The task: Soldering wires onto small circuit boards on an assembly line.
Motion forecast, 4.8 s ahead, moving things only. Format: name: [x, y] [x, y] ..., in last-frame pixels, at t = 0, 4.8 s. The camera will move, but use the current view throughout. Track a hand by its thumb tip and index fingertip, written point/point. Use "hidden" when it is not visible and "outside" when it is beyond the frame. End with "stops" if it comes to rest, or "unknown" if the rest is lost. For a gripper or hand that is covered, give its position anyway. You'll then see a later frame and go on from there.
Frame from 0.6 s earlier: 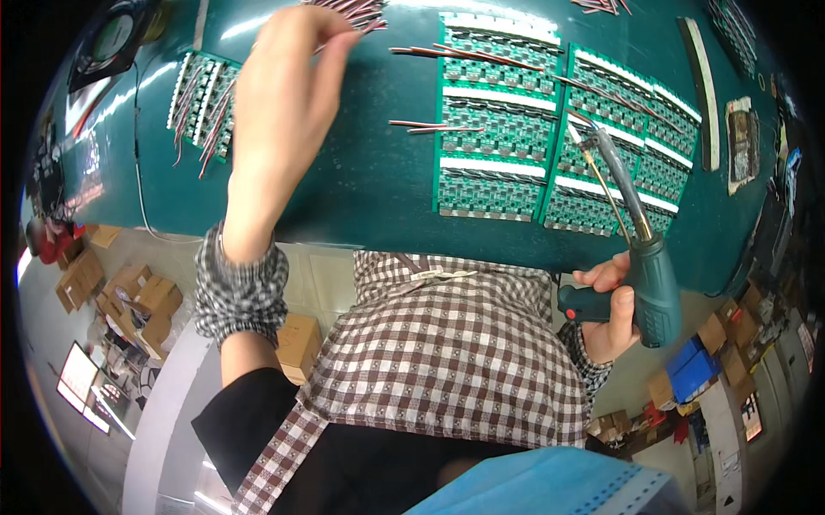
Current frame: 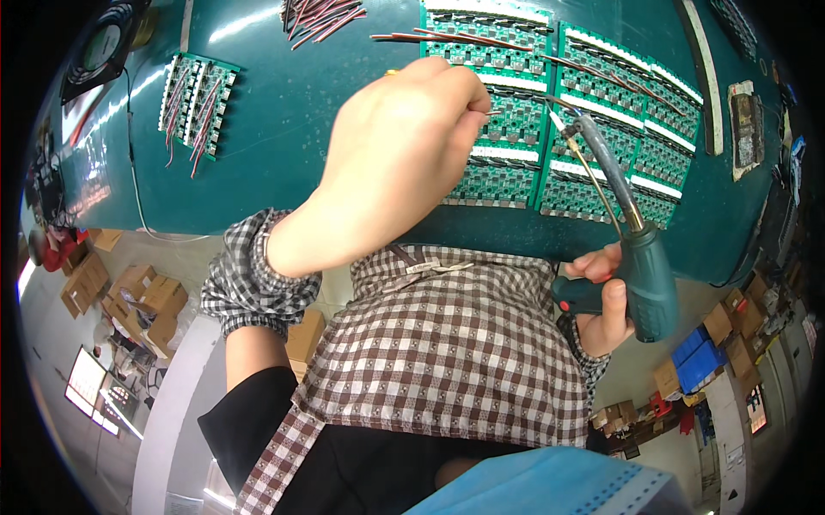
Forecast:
green soldering gun: [641, 241] [605, 235]
right hand: [618, 285]/[615, 241] [572, 275]/[577, 240]

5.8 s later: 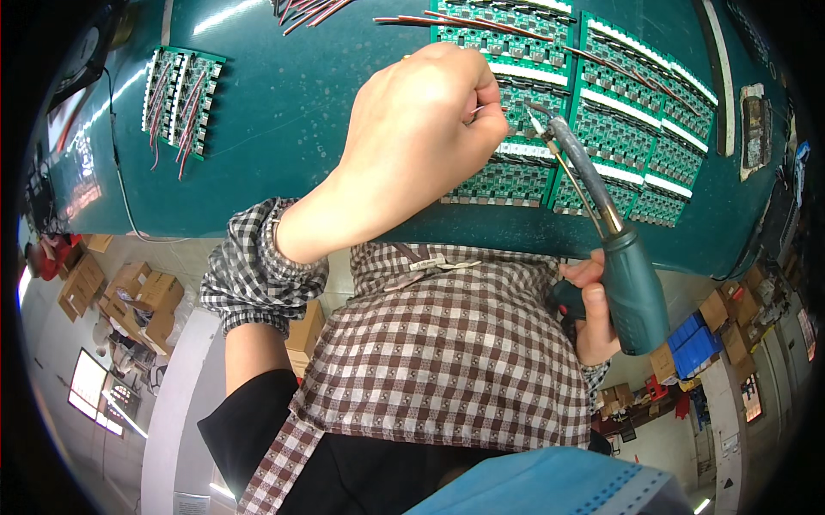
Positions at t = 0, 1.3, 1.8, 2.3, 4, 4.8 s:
right hand: [580, 284]/[590, 246] [573, 286]/[581, 246] [575, 285]/[582, 246] [584, 290]/[593, 248] [576, 286]/[581, 249] [553, 292]/[588, 254]

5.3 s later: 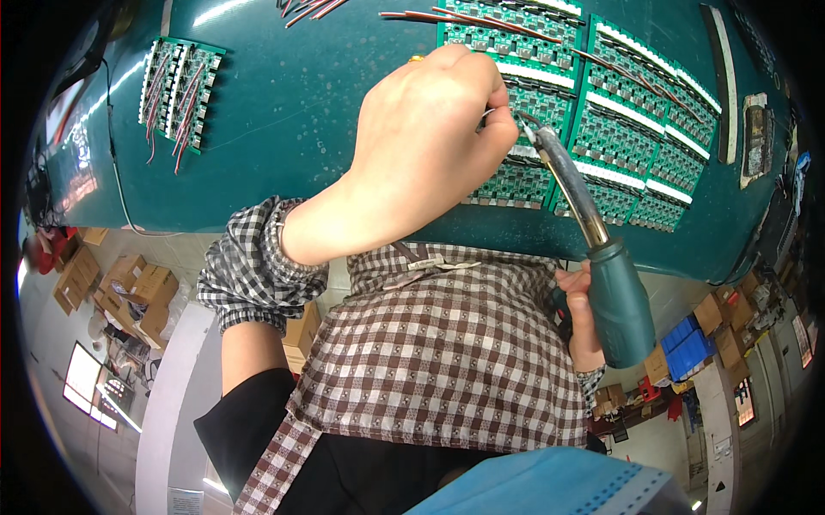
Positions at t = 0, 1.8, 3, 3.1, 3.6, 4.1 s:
green soldering gun: [606, 254] [710, 237] [663, 254] [653, 251] [635, 252] [624, 250]
short red, white and black wire: [489, 113] [424, 96] hidden hidden hidden hidden
short red, white and black wire: hidden outside [493, 93] [495, 96] [484, 110] hidden
left hand: [490, 109]/[490, 103] [341, 18]/[327, 16] [472, 93]/[472, 84] [474, 92]/[472, 86] [491, 106]/[490, 100] [492, 106]/[490, 100]
right hand: [550, 295]/[587, 259] [698, 277]/[679, 234] [634, 300]/[633, 243] [627, 297]/[628, 242] [608, 295]/[615, 244] [590, 293]/[603, 245]

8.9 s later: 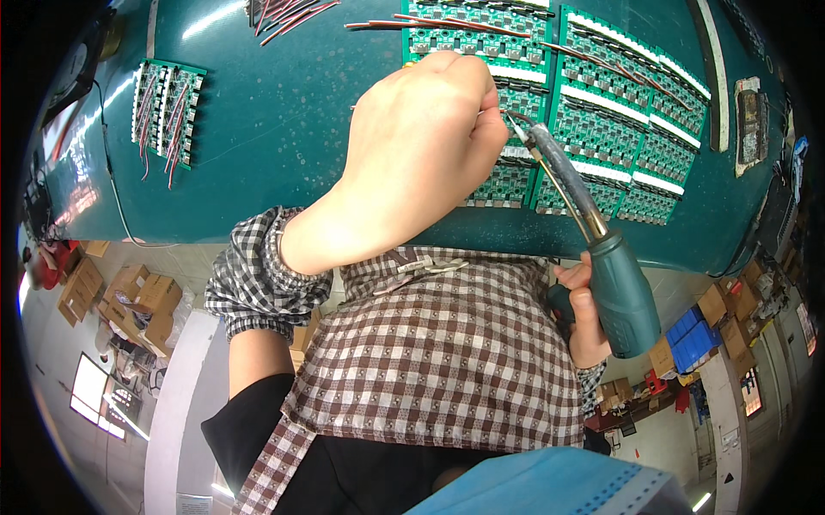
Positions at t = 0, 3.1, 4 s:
green soldering gun: [606, 246] [610, 252] [626, 256]
right hand: [567, 293]/[580, 249] [572, 298]/[585, 254] [587, 300]/[597, 254]

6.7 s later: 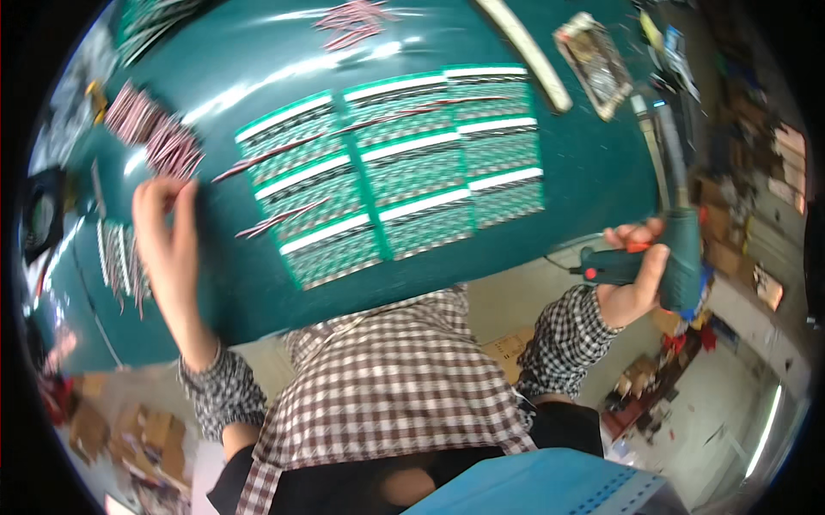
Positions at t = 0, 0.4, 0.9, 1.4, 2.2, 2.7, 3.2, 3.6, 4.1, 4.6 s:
green soldering gun: [681, 219] [664, 186] [601, 199] [579, 193] [540, 225] [526, 235] [509, 242] [502, 246] stops
short red, white and black wire: hidden [221, 155] [278, 164] [294, 165] [308, 189] [340, 181] [343, 180] hidden hidden hidden
left hand: [193, 178]/[189, 181] [212, 167]/[213, 157] [269, 173]/[272, 164] [280, 174]/[280, 167] [317, 183]/[314, 176] [344, 182]/[335, 179] [344, 179]/[338, 177] [347, 179]/[340, 176] [348, 180]/[343, 176] [352, 179]/[348, 175]
right hand: [668, 249]/[662, 221] [641, 198]/[641, 186] [615, 230]/[579, 218] [601, 224]/[560, 216] [535, 274]/[514, 241] [519, 285]/[504, 247] [493, 292]/[490, 253] [481, 294]/[483, 259] stops

